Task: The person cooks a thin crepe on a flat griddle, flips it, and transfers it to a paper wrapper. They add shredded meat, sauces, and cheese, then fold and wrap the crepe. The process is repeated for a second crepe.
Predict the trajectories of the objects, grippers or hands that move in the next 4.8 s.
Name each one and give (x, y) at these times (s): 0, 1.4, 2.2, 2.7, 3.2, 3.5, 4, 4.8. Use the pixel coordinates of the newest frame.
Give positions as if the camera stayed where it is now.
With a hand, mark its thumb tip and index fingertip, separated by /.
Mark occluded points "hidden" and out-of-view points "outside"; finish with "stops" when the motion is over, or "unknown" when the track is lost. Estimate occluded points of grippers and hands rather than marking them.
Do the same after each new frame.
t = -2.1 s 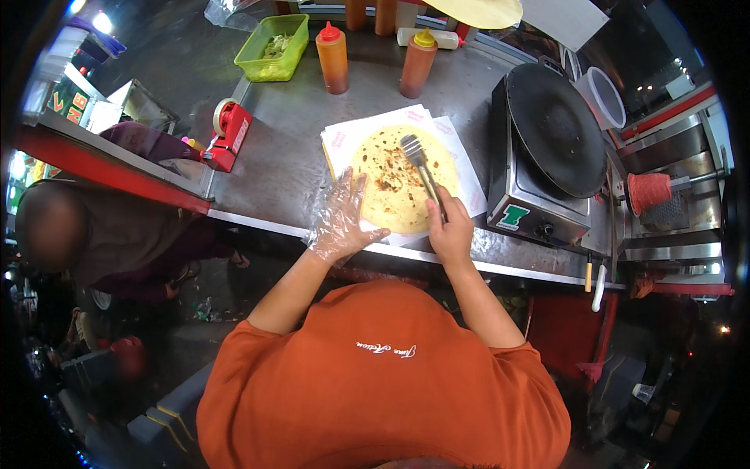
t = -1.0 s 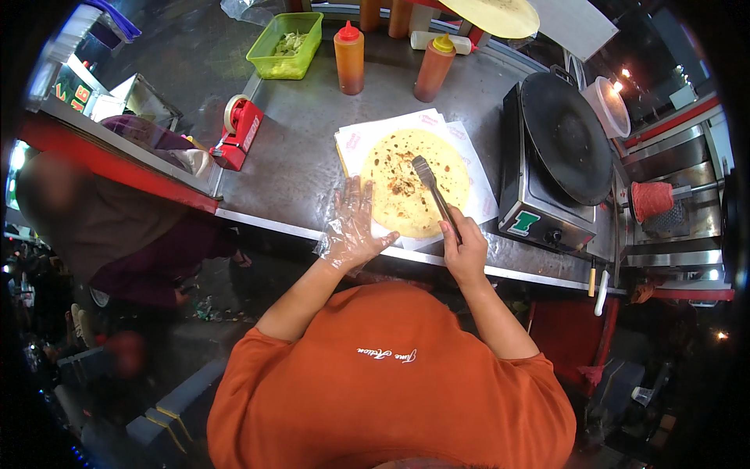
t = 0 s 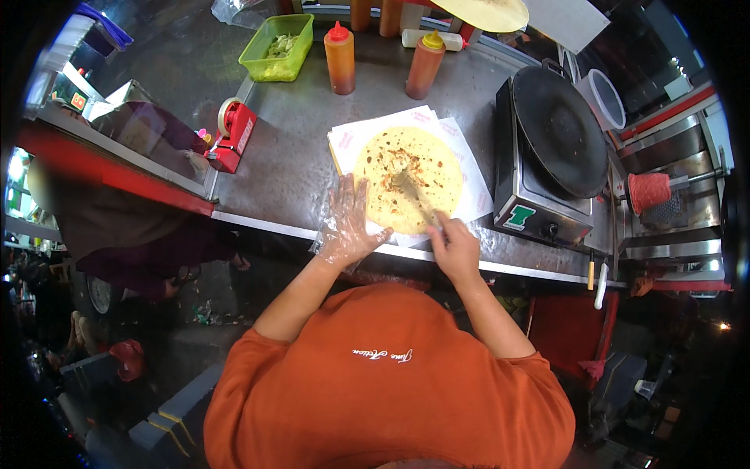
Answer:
metal tongs: (422, 205) (430, 212) (488, 206) (450, 187) (485, 249) (495, 279) (505, 285) (452, 209)
browned round crepe: hidden (407, 178) (406, 178) (407, 175) (438, 242) (456, 254) (469, 261) (383, 178)
white paper wrapper sheet: (471, 185) (471, 185) (471, 185) (471, 185) (423, 164) (423, 175) (423, 168) (450, 176)
right hand: (431, 229)/(436, 212) (442, 237)/(447, 218) (490, 229)/(489, 223) (457, 207)/(460, 199) (515, 269)/(511, 247) (528, 301)/(523, 276) (537, 304)/(531, 281) (466, 219)/(458, 222)

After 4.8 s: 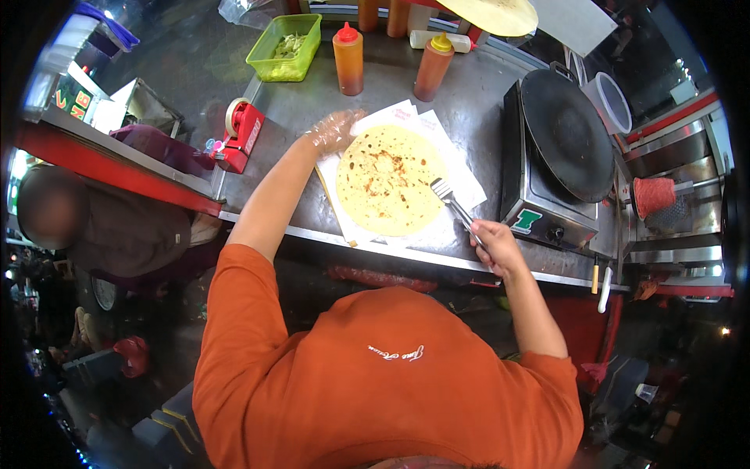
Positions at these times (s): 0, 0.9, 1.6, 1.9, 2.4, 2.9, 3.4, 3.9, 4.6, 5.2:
metal tongs: (459, 211) (433, 217) (653, 174) (635, 123) (655, 97) (690, 106) (509, 83) (419, 97) (378, 107) (396, 164)
white paper wrapper sheet: (457, 178) (461, 200) stops
clear plastic tub: (607, 104) (607, 104) (607, 104) (601, 105) (616, 91) (608, 74) (429, 137) (402, 130) (396, 112) (387, 118)
red shredded meat: hidden hidden (612, 121) (591, 114) (612, 98) (591, 79) (421, 131) (385, 114) (374, 122) (358, 120)
left hand: (362, 140)/(364, 118) (377, 258)/(380, 242) (424, 298)/(433, 297) (391, 276)/(389, 272) (305, 332)/(297, 317) (378, 100)/(379, 76) (368, 114)/(358, 111) (353, 106)/(347, 110) (341, 108)/(331, 112) (341, 116)/(326, 122)
right hand: (473, 222)/(465, 224) (447, 245)/(452, 226) (625, 181)/(623, 185) (618, 124)/(615, 129) (636, 106)/(645, 108) (659, 104)/(668, 103) (510, 132)/(529, 111) (431, 129)/(431, 128) (398, 117)/(394, 105) (380, 153)/(386, 170)

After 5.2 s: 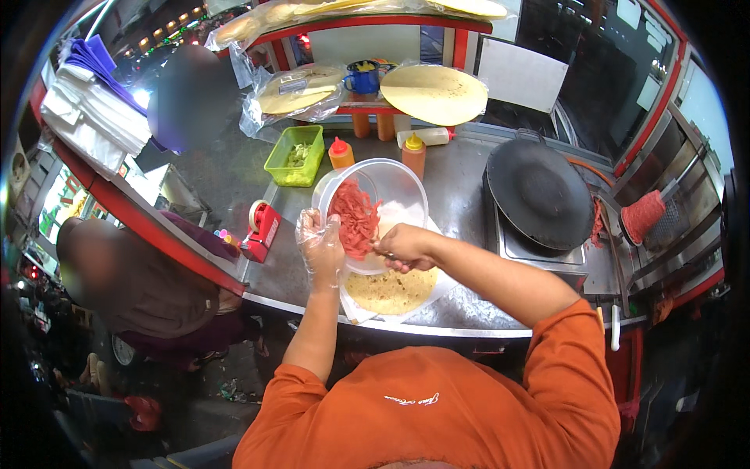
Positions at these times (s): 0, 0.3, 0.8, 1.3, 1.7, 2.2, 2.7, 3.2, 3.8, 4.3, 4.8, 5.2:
metal tongs: (384, 252) (355, 219) (431, 200) (573, 98) (568, 140) (554, 157) (568, 117) (605, 171) (649, 230) (627, 286) (619, 162) (568, 179)
clear plastic tub: (375, 215) (359, 208) (386, 212) (587, 137) (575, 131) (554, 118) (533, 95) (527, 84) (578, 116) (564, 151) (585, 153) (585, 153)
red shredded meat: (353, 218) (345, 193) (380, 202) (572, 128) (562, 145) (546, 162) (550, 179) stops
left hand: (335, 215)/(324, 221) (317, 214)/(306, 215) (323, 206)/(310, 196) (543, 95)/(540, 91) (530, 116)/(535, 111) (503, 101)/(507, 97) (476, 70)/(479, 66) (476, 70)/(469, 66) (546, 92)/(541, 92) (537, 136)/(538, 141) (570, 53)/(556, 46) (435, 107)/(428, 88)
right hand: (370, 243)/(376, 258) (363, 215)/(367, 230) (474, 225)/(475, 222) (579, 123)/(577, 117) (573, 159)/(571, 153) (566, 171)/(560, 165) (578, 132)/(569, 122) (615, 178)/(604, 184) (655, 247)/(646, 237) (628, 310)/(629, 299) (617, 164)/(614, 178) (573, 186)/(570, 172)

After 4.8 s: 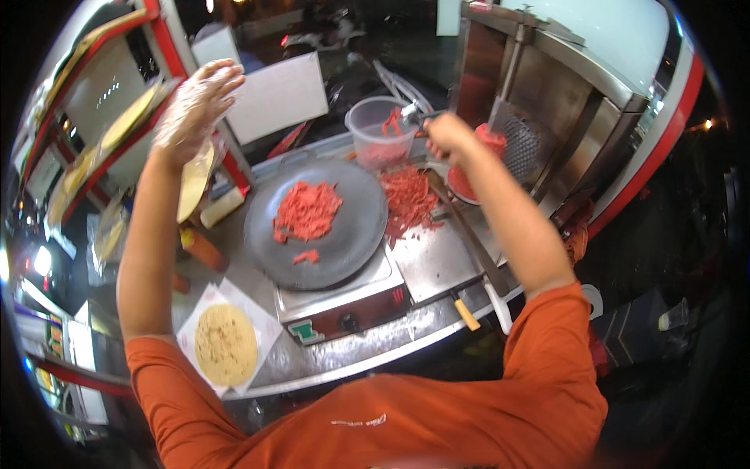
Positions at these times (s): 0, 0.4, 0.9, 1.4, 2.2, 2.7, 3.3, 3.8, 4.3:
metal tongs: (422, 117) (346, 182) (328, 203) (388, 98) (310, 195) (320, 195) (311, 228) (388, 105) (340, 203)
red shredded meat: (307, 212) (307, 212) (309, 221) (322, 219) (308, 228) (313, 227) (296, 242) (301, 241) (313, 240)
pale round crepe: (195, 179) (183, 183) (189, 179) (186, 182) (184, 171) (164, 218) (184, 354) (188, 364) (203, 370)
left hand: (230, 71)/(237, 65) (169, 209)/(162, 193) (179, 205)/(173, 188) (179, 215)/(172, 192) (160, 177)/(163, 162) (120, 202)/(120, 184) (151, 342)/(149, 334) (160, 361)/(154, 353) (170, 370)/(166, 364)
right hand: (420, 122)/(422, 140) (354, 188)/(349, 171) (345, 212)/(340, 201) (403, 102)/(394, 99) (319, 205)/(316, 197) (331, 187)/(344, 198) (339, 250)/(322, 229) (401, 114)/(399, 108) (362, 194)/(358, 188)

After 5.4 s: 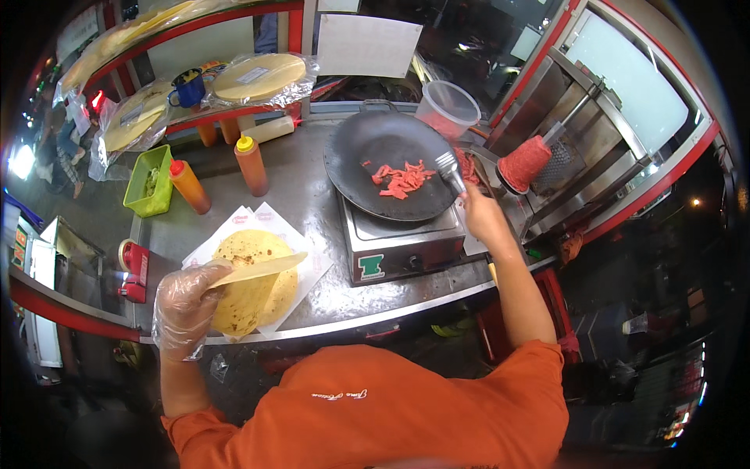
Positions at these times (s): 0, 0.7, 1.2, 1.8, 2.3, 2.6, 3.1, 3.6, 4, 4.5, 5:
metal tongs: (455, 179) (472, 109) (395, 164) (404, 187) (376, 180) (443, 177) (448, 149) (390, 149) (460, 188) (460, 159) (406, 136)
red shredded meat: (403, 179) (448, 119) (441, 124) stops
pale round crepe: (250, 293) (258, 300) (268, 306) (262, 296) (273, 296) (272, 302) (265, 297) (263, 305) (263, 303) (258, 302) (258, 315)
left hand: (221, 284)/(224, 271) (236, 286)/(232, 276) (245, 297)/(240, 286) (235, 288)/(239, 273) (242, 286)/(250, 274) (245, 292)/(245, 279) (244, 287)/(240, 275) (242, 291)/(240, 281) (240, 289)/(238, 277) (237, 293)/(234, 281) (239, 304)/(234, 295)
right hand: (458, 192)/(459, 185) (477, 125)/(473, 119) (416, 170)/(413, 155) (419, 211)/(426, 192) (399, 199)/(405, 183) (446, 196)/(449, 189) (455, 168)/(454, 154) (425, 157)/(419, 143) (465, 203)/(468, 206) (471, 175)/(472, 168) (426, 149)/(427, 138)

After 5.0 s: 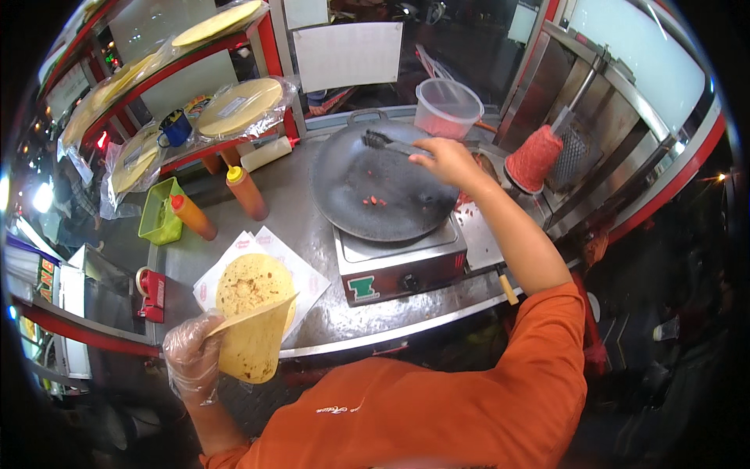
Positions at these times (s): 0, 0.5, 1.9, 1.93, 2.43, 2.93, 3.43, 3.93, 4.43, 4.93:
metal tongs: (396, 145) (379, 214) (477, 130) (478, 130) (489, 191) (458, 278) (344, 296) (330, 295) (318, 287) (294, 297)
pale round crepe: (252, 338) (259, 323) (386, 173) stops
handful of shredded lettuce: hidden hidden hidden hidden hidden hidden (186, 213) (180, 218) (233, 270) (263, 297)
left hand: (224, 331)/(217, 323) (228, 314)/(224, 303) (409, 351)/(414, 337) (403, 355)/(404, 342) (228, 298)/(212, 288) (210, 259)/(209, 260) (191, 232)/(195, 221) (186, 222)/(185, 207) (232, 273)/(235, 254) (246, 313)/(237, 286)
right hand: (418, 157)/(420, 144) (397, 239)/(409, 227) (477, 128)/(483, 115) (478, 130)/(483, 117) (495, 193)/(493, 181) (445, 315)/(460, 296) (342, 326)/(352, 309) (333, 325)/(340, 308) (331, 307)/(328, 302) (313, 314)/(311, 293)

